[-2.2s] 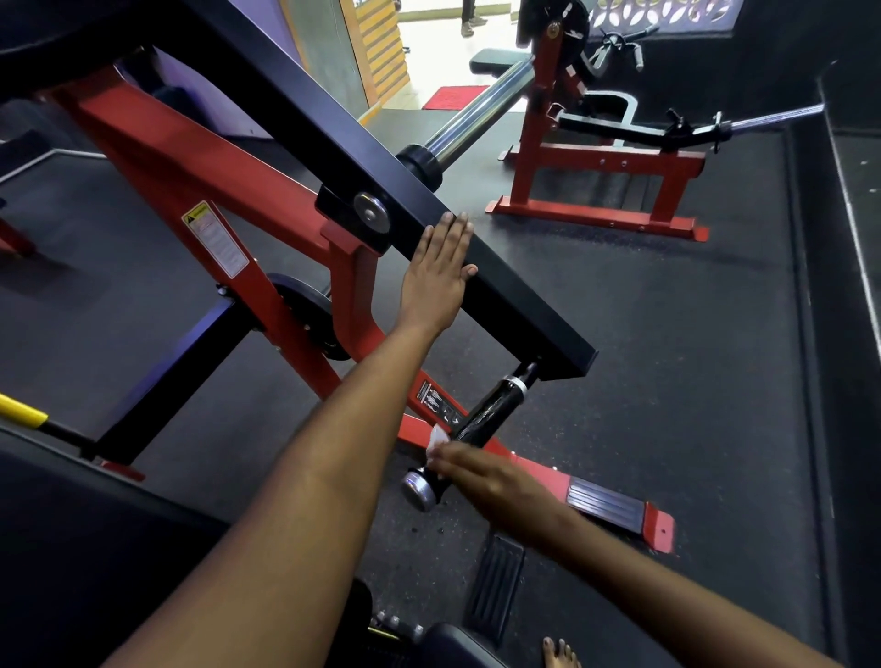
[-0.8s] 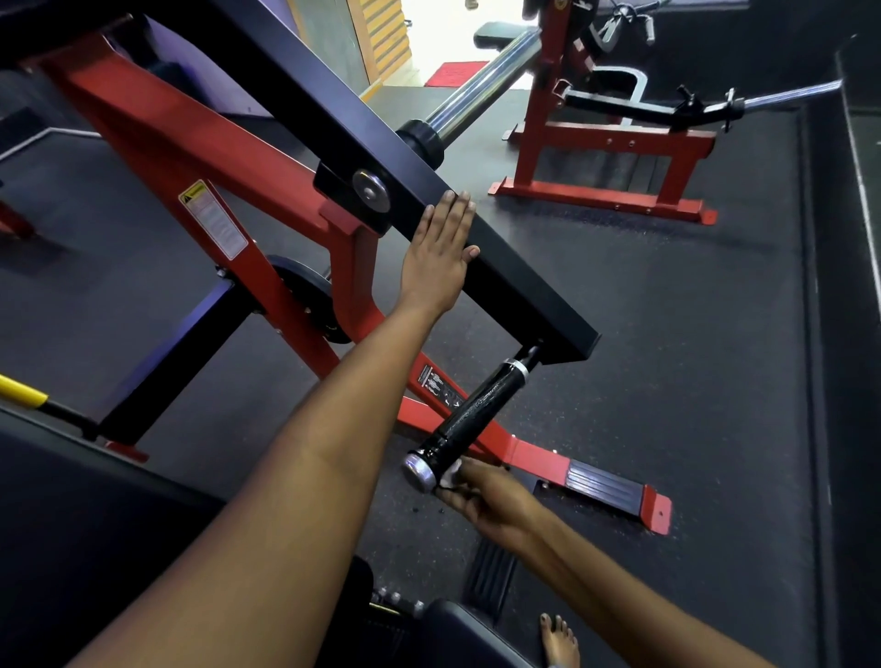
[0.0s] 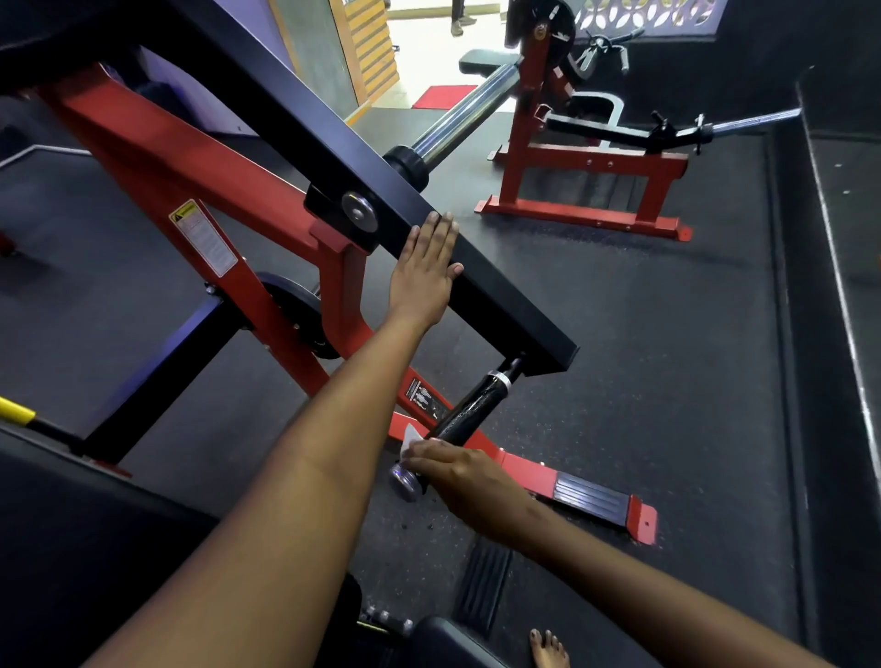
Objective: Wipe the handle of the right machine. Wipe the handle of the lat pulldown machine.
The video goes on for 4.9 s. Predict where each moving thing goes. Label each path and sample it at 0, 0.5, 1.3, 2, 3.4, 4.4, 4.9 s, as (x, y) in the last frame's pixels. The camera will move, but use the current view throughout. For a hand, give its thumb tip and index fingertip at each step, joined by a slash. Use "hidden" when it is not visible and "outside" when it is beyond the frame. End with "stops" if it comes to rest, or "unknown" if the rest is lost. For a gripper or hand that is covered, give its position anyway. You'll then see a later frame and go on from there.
small white wipe: (412, 438) (564, 371) outside outside (502, 12) (255, 25) (134, 81)
left hand: (456, 259)/(446, 219) (484, 317)/(473, 303) (864, 497)/(811, 438) (835, 253)/(786, 241) (490, 23)/(473, 27) (245, 36)/(233, 43) (127, 88)/(116, 97)
right hand: (430, 479)/(403, 469) (569, 364)/(572, 371) outside outside (501, 3)/(498, 13) (251, 26)/(262, 22) (127, 75)/(133, 81)

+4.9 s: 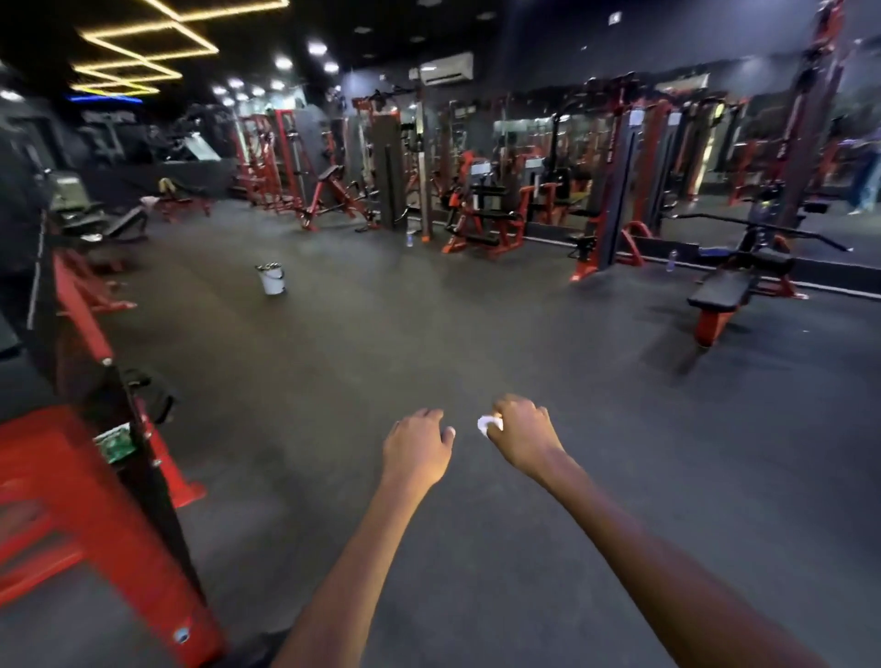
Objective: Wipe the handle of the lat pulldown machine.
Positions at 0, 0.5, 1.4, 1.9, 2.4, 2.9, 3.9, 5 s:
small white wipe: (489, 424) (384, 315) (263, 248) (210, 230) (140, 214) (70, 203) outside outside
left hand: (445, 421)/(437, 410) (369, 316)/(358, 317) (252, 254)/(244, 257) (201, 233)/(193, 235) (128, 219)/(121, 221) (53, 197)/(47, 199) outside outside
right hand: (490, 412)/(493, 423) (383, 308)/(386, 310) (262, 243)/(262, 247) (209, 226)/(210, 229) (139, 210)/(139, 213) (69, 199)/(72, 204) outside outside

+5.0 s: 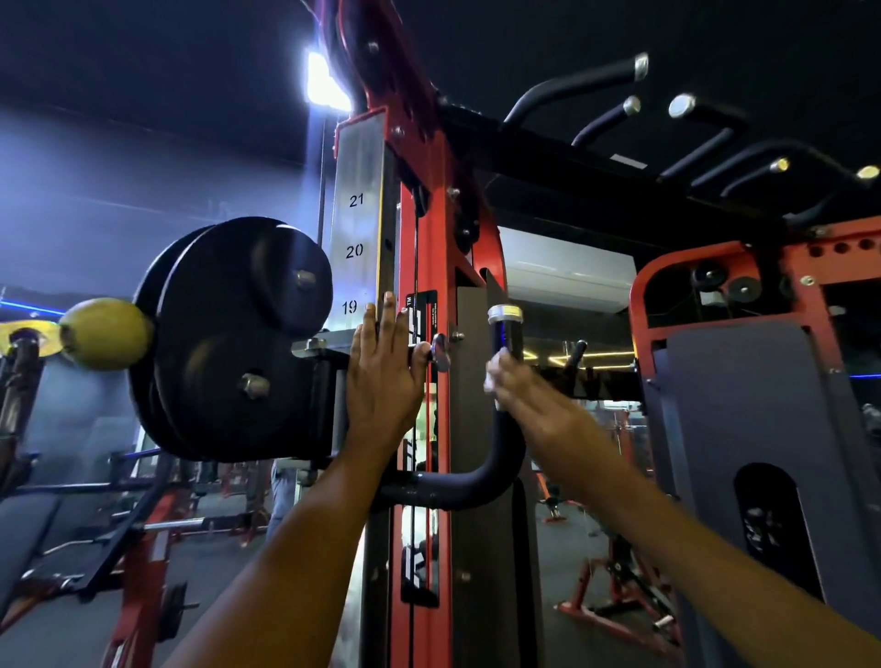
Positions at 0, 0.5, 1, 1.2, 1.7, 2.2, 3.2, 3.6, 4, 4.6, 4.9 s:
small white wipe: (496, 369) (481, 412) (533, 432) (533, 339) (509, 320) (507, 312) (534, 357) (535, 372) (525, 431) (483, 438) (482, 444)
left hand: (424, 339)/(398, 304) (422, 340)/(399, 307) (422, 339)/(396, 306) (422, 340)/(397, 307) (421, 340)/(397, 307) (420, 342)/(396, 304) (410, 362)/(399, 322) stops
right hand: (522, 441)/(499, 394) (509, 477)/(489, 446) (520, 423)/(505, 421) (524, 351)/(510, 340) (525, 343)/(514, 301) (537, 390)/(503, 341) (533, 380)/(523, 355) (526, 388)/(513, 367) (512, 456)/(500, 429) (474, 500)/(465, 463) (478, 507)/(469, 460)

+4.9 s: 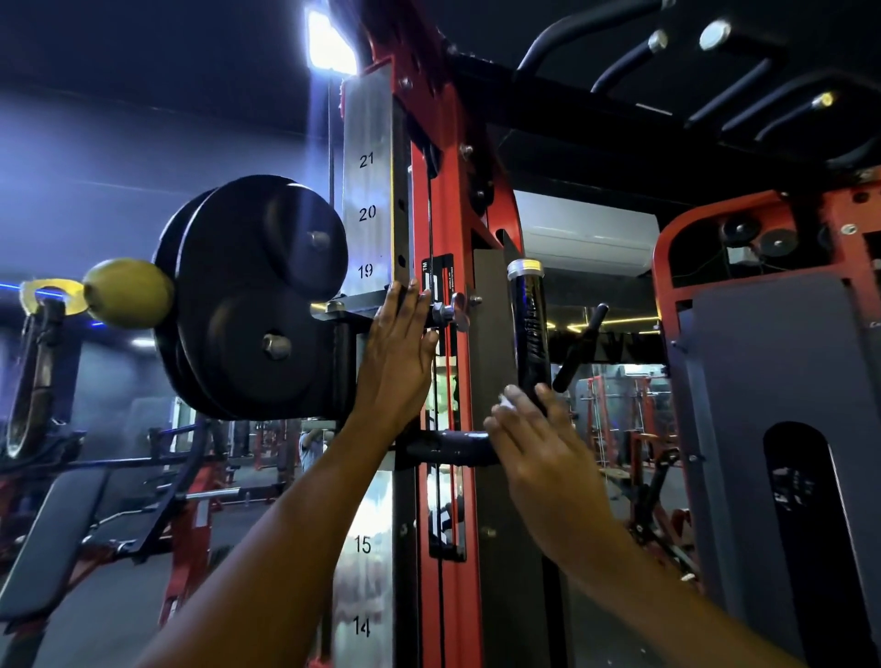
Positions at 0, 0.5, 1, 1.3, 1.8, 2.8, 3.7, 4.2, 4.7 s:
small white wipe: (507, 402) (490, 481) (447, 471) (447, 471) (485, 436) (458, 402) (435, 465) hidden hidden
left hand: (428, 324)/(419, 285) (428, 327)/(420, 288) (428, 329)/(420, 289) (428, 330)/(420, 291) (432, 330)/(420, 285) (328, 291)/(316, 214) (306, 306)/(291, 238) (303, 312)/(288, 247) (309, 318)/(290, 253)
right hand: (504, 463)/(494, 418) (539, 497)/(497, 477) (429, 483)/(427, 467) (450, 476)/(447, 465) (510, 456)/(493, 413) (464, 422)/(441, 398) (460, 489)/(435, 481) (459, 426)/(447, 424) (532, 413)/(511, 404)

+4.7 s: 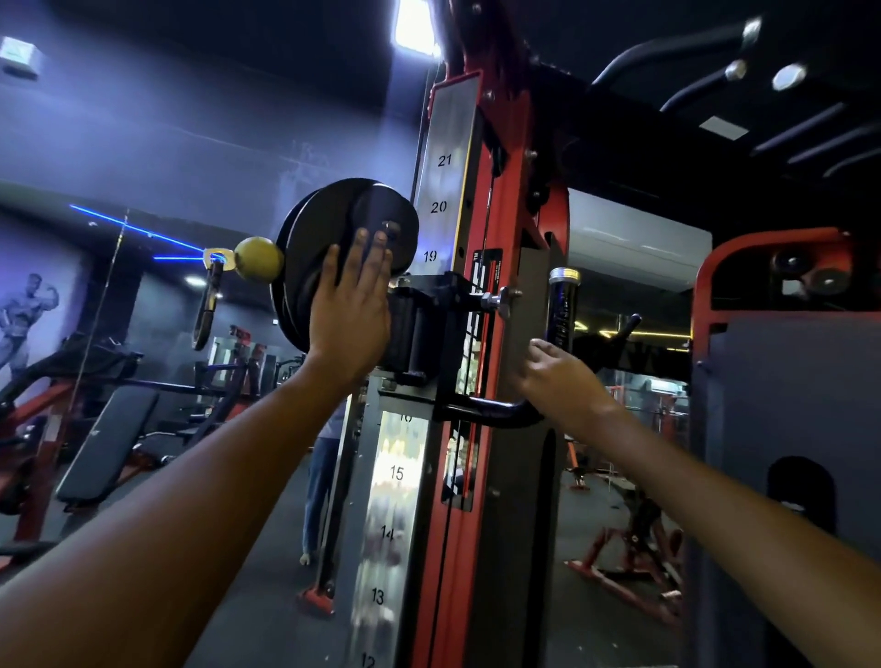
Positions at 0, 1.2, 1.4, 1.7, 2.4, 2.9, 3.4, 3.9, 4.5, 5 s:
small white wipe: hidden (584, 284) (540, 365) (558, 270) (560, 412) (520, 398) (458, 404) (540, 471) outside hidden
left hand: (390, 290)/(384, 237) (395, 295)/(390, 238) (392, 298)/(386, 248) (385, 303)/(374, 262) (384, 300)/(380, 250) (386, 303)/(383, 255) (385, 318)/(380, 264) (393, 375)/(387, 318) outside unknown
right hand: (551, 394)/(534, 383) (585, 303)/(577, 291) (567, 354)/(551, 354) (571, 274)/(553, 263) (531, 422)/(525, 407) (541, 417)/(530, 382) (499, 442)/(469, 417) (556, 463)/(547, 451) outside unknown

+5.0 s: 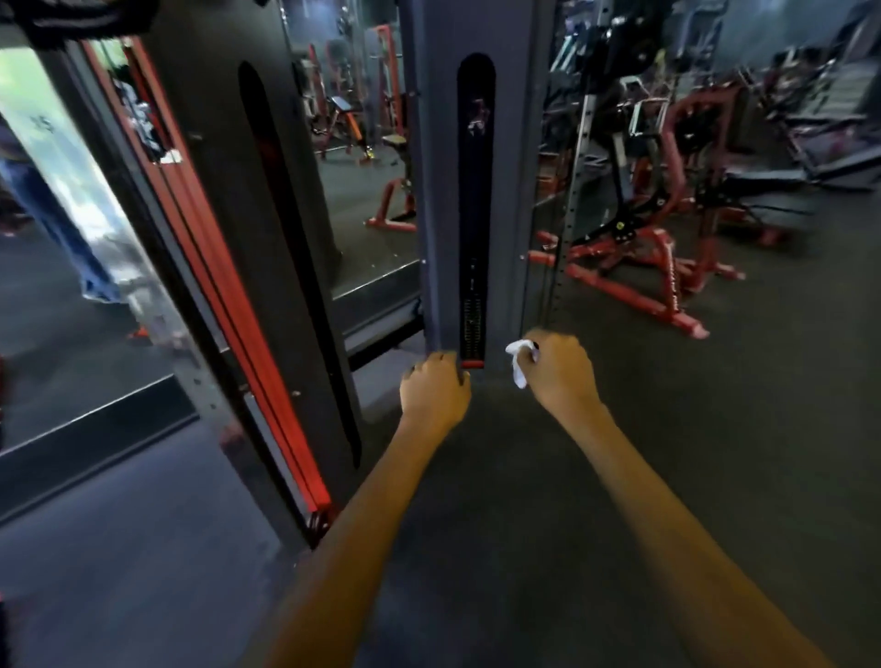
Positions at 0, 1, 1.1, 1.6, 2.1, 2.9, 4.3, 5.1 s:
small white wipe: (519, 358) (620, 223) (625, 202) (636, 145) (629, 100) (627, 18) (615, 23) (621, 30)
left hand: (466, 367)/(457, 362) (582, 218)/(574, 212) (588, 202)/(581, 198) (600, 141)/(596, 141) (588, 104)/(584, 92) (596, 33)/(594, 18) stops
right hand: (535, 348)/(526, 353) (628, 213)/(623, 217) (630, 195)/(629, 201) (641, 137)/(638, 143) (635, 95)/(631, 95) (630, 24)/(632, 12) (609, 46)/(609, 41) (617, 59)/(607, 55)

